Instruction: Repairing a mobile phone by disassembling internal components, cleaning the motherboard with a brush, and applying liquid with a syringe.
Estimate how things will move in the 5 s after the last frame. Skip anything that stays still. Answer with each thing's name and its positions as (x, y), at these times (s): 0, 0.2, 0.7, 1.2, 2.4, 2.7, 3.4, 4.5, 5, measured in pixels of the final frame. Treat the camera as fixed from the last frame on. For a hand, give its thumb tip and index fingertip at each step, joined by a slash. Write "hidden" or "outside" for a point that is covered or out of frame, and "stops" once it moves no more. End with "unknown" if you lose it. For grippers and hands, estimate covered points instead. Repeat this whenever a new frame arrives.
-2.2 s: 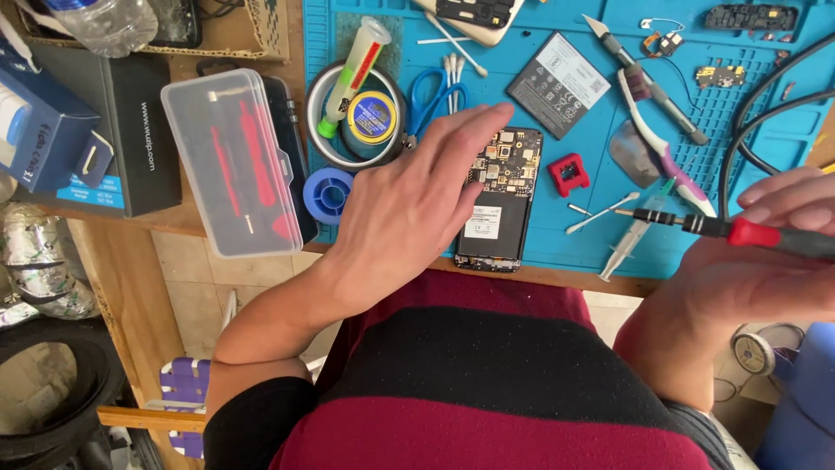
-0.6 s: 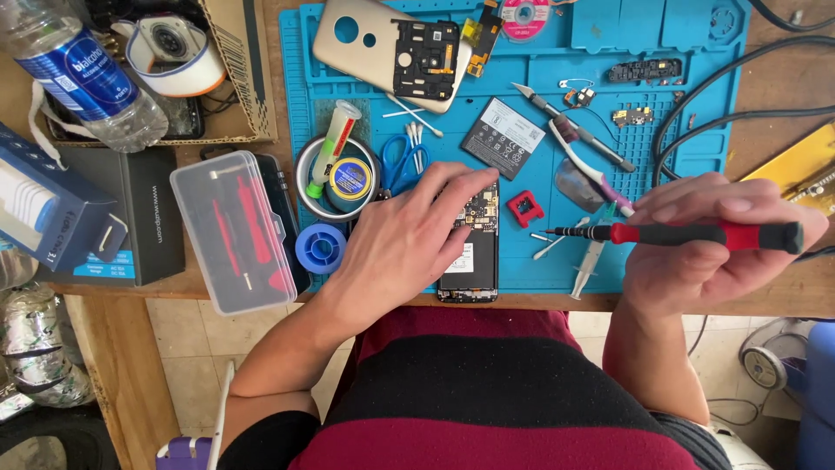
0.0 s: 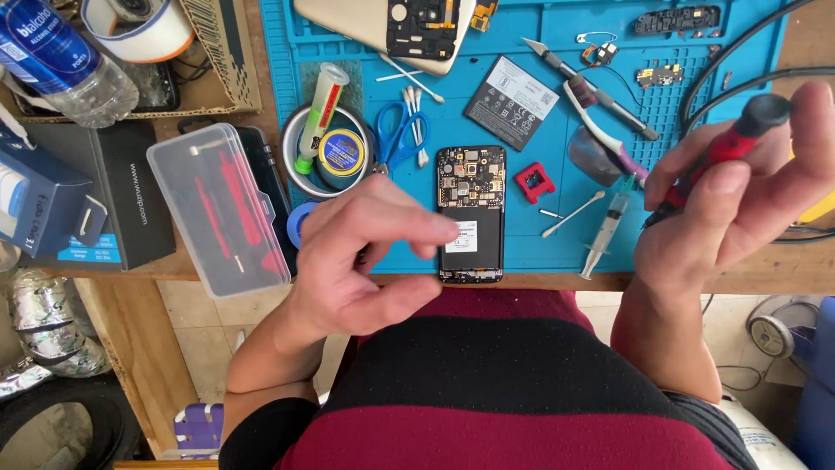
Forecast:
red and black precision screwdriver: (705, 162) (709, 153) (712, 152) (723, 156) (677, 160) (632, 179) (626, 191) (671, 214) (670, 210)
opened phone with exposed motherboard: (471, 214) (471, 214) (471, 214) (471, 214) (471, 216) (484, 212) (512, 190) (544, 217) (550, 206)
left hand: (435, 284)/(445, 229) (455, 338)/(456, 286) (478, 299)/(427, 287) (479, 275)/(432, 275) (472, 295)/(515, 197) (505, 295)/(508, 232) (531, 279)/(520, 240) (512, 354)/(483, 181) (513, 334)/(491, 173)
right hand: (733, 170)/(806, 90) (722, 167)/(804, 95) (697, 172)/(742, 184) (705, 179)/(738, 190) (669, 179)/(717, 151) (595, 201)/(643, 146) (560, 206)/(575, 177) (612, 244)/(619, 207) (617, 229)/(624, 195)

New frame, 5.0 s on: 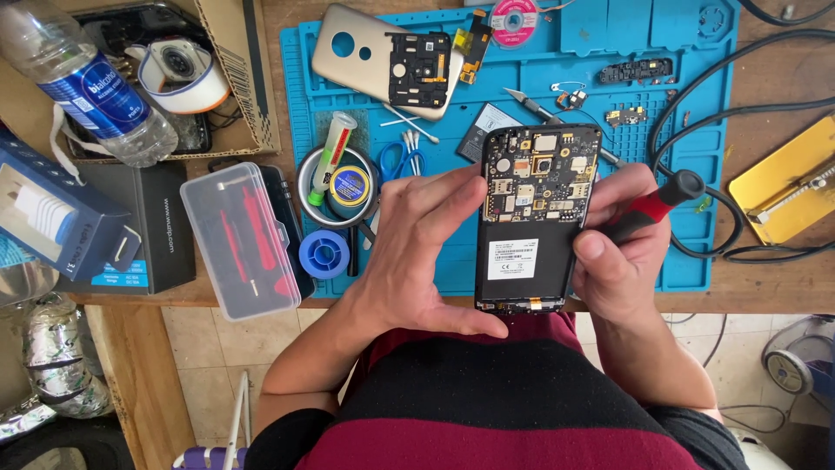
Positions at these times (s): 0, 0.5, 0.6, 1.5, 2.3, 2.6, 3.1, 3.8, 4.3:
left hand: (503, 338)/(475, 189) (506, 337)/(476, 193) (507, 335)/(475, 194) (505, 339)/(477, 181) (501, 341)/(473, 179) (499, 342)/(473, 179) (497, 344)/(473, 179) (497, 345)/(474, 183) (486, 349)/(472, 185)
right hand: (587, 236)/(595, 209) (589, 240)/(598, 210) (588, 242)/(596, 207) (582, 225)/(586, 189) (572, 246)/(583, 198) (571, 243)/(584, 195) (568, 243)/(581, 193) (565, 244)/(581, 195) (563, 249)/(584, 199)

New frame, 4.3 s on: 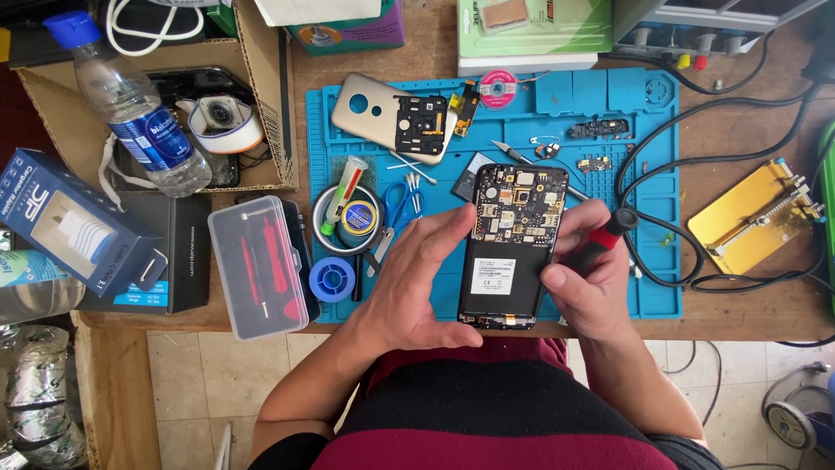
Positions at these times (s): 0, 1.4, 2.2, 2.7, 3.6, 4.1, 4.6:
red and black precision screwdriver: (595, 247) (594, 251) (611, 260) (604, 256) stops
opened phone with exposed motherboard: (511, 247) (513, 264) (521, 277) stops
left hand: (480, 355)/(466, 212) (486, 360)/(475, 237) (485, 366)/(479, 244) (484, 367)/(477, 251) (489, 379)/(476, 246) stops
right hand: (544, 269)/(560, 228) (541, 285)/(561, 245) (545, 315)/(568, 263) (544, 295)/(565, 254) (563, 299)/(573, 259) stops

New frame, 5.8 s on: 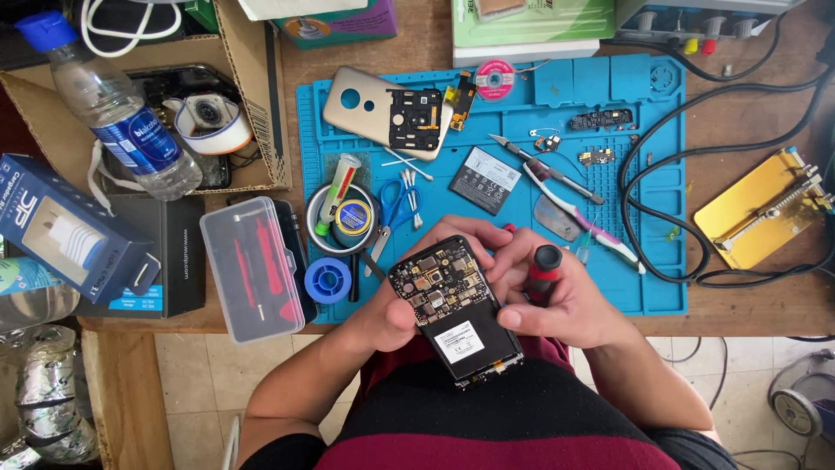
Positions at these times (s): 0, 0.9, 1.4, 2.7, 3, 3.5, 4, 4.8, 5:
red and black precision screwdriver: (541, 279) (480, 257) (457, 256) (459, 269) stops
opened phone with exposed motherboard: (457, 311) (366, 284) (363, 285) (357, 288) (357, 288) (361, 287) (380, 281) (399, 291) (401, 289)
black plastic motherboard cover: (415, 119) (415, 119) (415, 119) (411, 121) (410, 125) (431, 148) (469, 199) (475, 230) (480, 230)
left hand: (382, 332)/(489, 255) (259, 281)/(383, 237) (260, 281)/(383, 239) (265, 278)/(378, 245) (264, 277)/(379, 243) (270, 275)/(381, 243) (299, 286)/(402, 235) (330, 309)/(428, 252) (333, 305)/(426, 249)
right hand: (495, 322)/(486, 278) (485, 263)/(458, 271) (469, 246)/(460, 181) (427, 169)/(413, 86) (419, 169)/(416, 96) (441, 200)/(448, 149) (485, 254)/(504, 176) (493, 284)/(524, 189) (503, 288)/(530, 201)

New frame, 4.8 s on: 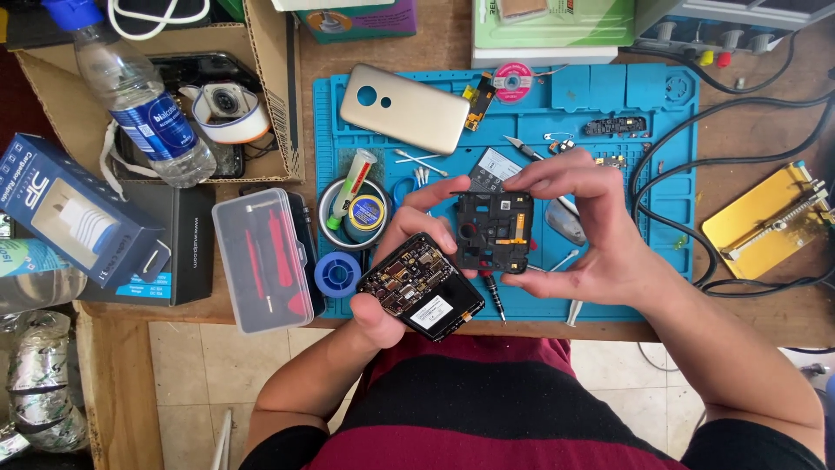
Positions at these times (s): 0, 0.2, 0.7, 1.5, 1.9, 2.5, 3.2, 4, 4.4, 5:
opened phone with exposed motherboard: (421, 289) (424, 287) (440, 290) (440, 288) (440, 288) (430, 265) (448, 265) (465, 292) (473, 293) (476, 295)
black plastic motherboard cover: (493, 231) (500, 231) (512, 209) (500, 231) (495, 225) (494, 238) (504, 248) (492, 236) (499, 234) (509, 229)
left hand: (356, 303)/(449, 251) (359, 299)/(447, 248) (395, 311)/(478, 265) (390, 323)/(467, 251) (387, 325)/(465, 250) (381, 254)/(455, 224) (460, 272)/(478, 229) (463, 269)/(507, 219) (467, 270)/(509, 231) (420, 240)/(525, 272)
right hand: (510, 286)/(548, 193) (520, 290)/(552, 205) (524, 227)/(536, 201) (509, 259)/(526, 241) (512, 254)/(525, 242) (526, 271)/(530, 257) (542, 271)/(549, 255) (493, 284)/(520, 213) (509, 279)/(539, 222) (523, 280)/(568, 208)

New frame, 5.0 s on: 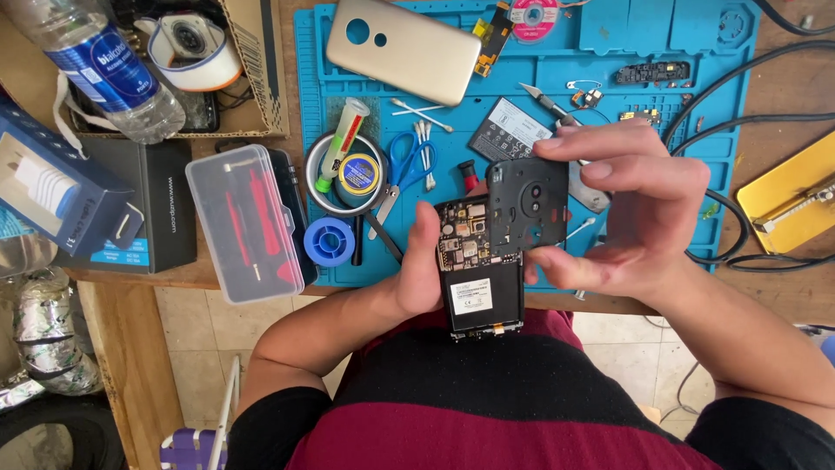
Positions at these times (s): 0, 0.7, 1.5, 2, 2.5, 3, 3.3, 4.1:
opened phone with exposed motherboard: (480, 268) (475, 264) (484, 268) (493, 302) (498, 311) (494, 310) (493, 311) (498, 308)
black plastic motherboard cover: (527, 205) (477, 228) (484, 229) (498, 271) (504, 286) (496, 288) (495, 291) (506, 295)
left hand: (419, 205)/(536, 242) (426, 182)/(510, 194) (491, 226)/(529, 221) (500, 267)/(502, 274) (473, 260)/(461, 281) (490, 270)/(469, 283) (482, 266)/(466, 285) (480, 302)/(450, 296)
right hand: (535, 256)/(599, 174) (487, 276)/(497, 204) (490, 275)/(478, 197) (514, 275)/(564, 264) (513, 273)/(562, 289) (518, 258)/(542, 288) (512, 267)/(536, 292) (533, 299)/(534, 299)

